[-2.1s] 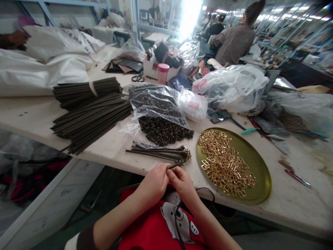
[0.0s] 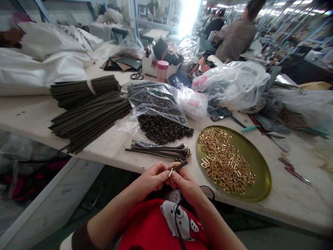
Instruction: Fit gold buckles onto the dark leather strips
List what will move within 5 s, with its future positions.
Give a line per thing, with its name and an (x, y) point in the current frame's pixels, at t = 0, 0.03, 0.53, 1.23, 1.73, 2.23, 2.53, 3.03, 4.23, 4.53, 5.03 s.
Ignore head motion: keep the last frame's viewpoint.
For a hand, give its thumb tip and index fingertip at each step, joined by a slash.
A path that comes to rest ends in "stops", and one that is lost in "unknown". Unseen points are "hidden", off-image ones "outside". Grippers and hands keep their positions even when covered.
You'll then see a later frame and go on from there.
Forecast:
gold buckle: (171, 172) (171, 172) (171, 171) (170, 175) (171, 174) (171, 172) (173, 171) (174, 169) (178, 166) stops
right hand: (173, 172)/(169, 170) (173, 172)/(169, 170) (172, 170)/(170, 167) (172, 174)/(170, 168) (171, 172)/(171, 171) (172, 171)/(174, 170) (175, 172)/(175, 168) (175, 170)/(175, 166) (180, 166)/(179, 171) (180, 166)/(179, 170) (180, 165)/(179, 166)

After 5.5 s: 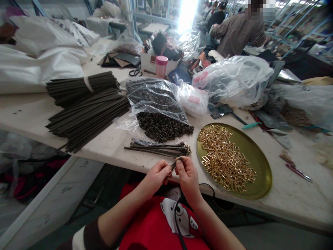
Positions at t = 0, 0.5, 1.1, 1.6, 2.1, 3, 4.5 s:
dark leather strip: (172, 166) (173, 168) (171, 169) (173, 170) (172, 173) (164, 176) (172, 173)
gold buckle: (176, 161) (177, 163) (171, 168) (172, 170) (171, 168) (169, 172) (173, 170)
left hand: (172, 167)/(169, 173) (172, 169)/(168, 174) (170, 167)/(168, 171) (173, 177)/(177, 175) (173, 173)/(173, 174) (170, 177)/(170, 179) (176, 176)/(176, 184)
right hand: (178, 162)/(176, 165) (177, 166)/(176, 165) (175, 171)/(171, 168) (177, 171)/(176, 171) (176, 179)/(173, 171) (169, 181)/(170, 181) (178, 173)/(174, 171)

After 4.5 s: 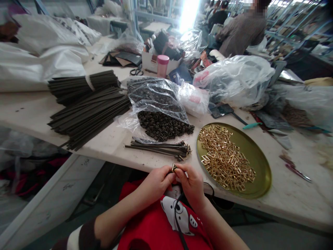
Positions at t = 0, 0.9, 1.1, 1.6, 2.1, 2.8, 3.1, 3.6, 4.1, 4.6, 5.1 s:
dark leather strip: (172, 171) (171, 172) (170, 171) (170, 172) (171, 171) (170, 170) (172, 171) (173, 170) (172, 169) (172, 165) (174, 156)
gold buckle: (173, 168) (172, 169) (171, 168) (172, 169) (172, 168) (171, 167) (173, 168) (174, 168) (176, 168) (176, 165) (180, 155)
left hand: (176, 174)/(175, 182) (173, 176)/(172, 184) (171, 176)/(171, 182) (171, 175)/(170, 183) (173, 174)/(171, 182) (169, 174)/(170, 179) (172, 174)/(172, 180) (173, 174)/(175, 179) (174, 173)/(170, 180) (174, 167)/(176, 166) (174, 157)/(173, 159)
right hand: (177, 171)/(174, 169) (177, 171)/(177, 173) (176, 173)/(175, 172) (176, 173)/(171, 168) (177, 172)/(176, 171) (174, 177)/(171, 174) (177, 174)/(175, 170) (177, 171)/(175, 169) (180, 166)/(178, 168) (177, 163)/(179, 164) (191, 135)/(190, 136)

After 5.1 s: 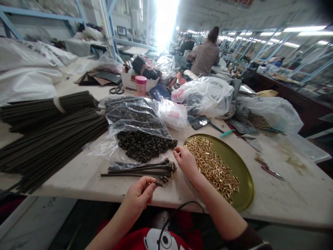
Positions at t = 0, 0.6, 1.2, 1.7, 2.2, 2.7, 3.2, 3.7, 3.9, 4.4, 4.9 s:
dark leather strip: (157, 183) (149, 177) (144, 186) (148, 186) (148, 187) (151, 194) (152, 196) (155, 198) (155, 201) (155, 210) (149, 206)
gold buckle: (163, 180) (156, 176) (150, 183) (151, 185) (150, 185) (154, 190) (155, 191) (158, 195) (159, 199) (162, 199) (165, 199)
small dark leather loop: (174, 150) (161, 168) (156, 182) (153, 184) (150, 186) hidden hidden hidden hidden hidden (156, 204)
left hand: (156, 185)/(156, 186) (147, 180)/(149, 180) (142, 186)/(145, 186) (145, 188)/(148, 189) (146, 192)/(151, 186) (151, 199)/(157, 187) (152, 202)/(154, 177) (155, 203)/(155, 177) (154, 206)/(155, 178) (153, 214)/(157, 184) (148, 210)/(154, 195)
right hand: (174, 154)/(173, 154) (163, 169)/(165, 173) (156, 184)/(159, 182) (157, 186)/(156, 185) (153, 190)/(152, 189) (154, 192)/(155, 186) (152, 202)/(152, 192) (155, 201)/(154, 191) (157, 205)/(150, 198) (156, 209)/(157, 211) (161, 197)/(160, 202)

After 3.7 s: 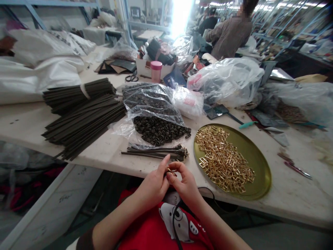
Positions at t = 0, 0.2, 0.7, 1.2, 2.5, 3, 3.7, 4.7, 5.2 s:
dark leather strip: (168, 173) (169, 175) (168, 182) (164, 178) (167, 180) (165, 181) (168, 181) (170, 186) (169, 184)
gold buckle: (171, 171) (172, 174) (175, 175) (178, 175) (177, 180) (177, 179) (178, 183) (176, 190) (175, 186)
left hand: (168, 177)/(168, 156) (167, 179)/(168, 157) (167, 184)/(170, 162) (162, 181)/(167, 171) (166, 183)/(168, 182) (166, 185)/(171, 182) (167, 186)/(166, 195) (168, 189)/(170, 192) (169, 189)/(168, 193)
right hand: (169, 175)/(168, 168) (170, 178)/(164, 172) (169, 182)/(170, 184) (175, 172)/(173, 177) (171, 179)/(170, 180) (171, 179)/(170, 178) (171, 182)/(166, 178) (170, 191)/(164, 180) (171, 188)/(165, 176)

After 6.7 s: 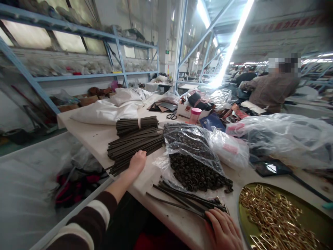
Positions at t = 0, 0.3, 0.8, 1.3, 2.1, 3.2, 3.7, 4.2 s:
dark leather strip: (178, 206) (183, 200) (183, 200) (183, 200) (183, 200) (183, 200) hidden hidden
dark leather strip: hidden (145, 156) (190, 232) outside (200, 212) (191, 225) (186, 235) (187, 241)
small dark leather loop: hidden hidden hidden hidden hidden (230, 181) (226, 187) (216, 202)
left hand: (147, 157)/(148, 157) (146, 157)/(146, 158) (183, 230)/(182, 230) (220, 249)/(216, 248) (163, 196)/(160, 194) (212, 209)/(215, 203) (213, 212)/(209, 209) (219, 217)/(213, 214)
right hand: (206, 224)/(206, 214) (208, 223)/(209, 214) (228, 224)/(222, 218) (213, 221)/(209, 217) (261, 229)/(254, 224) (231, 190)/(231, 190) (230, 192)/(227, 189) (219, 207)/(217, 203)

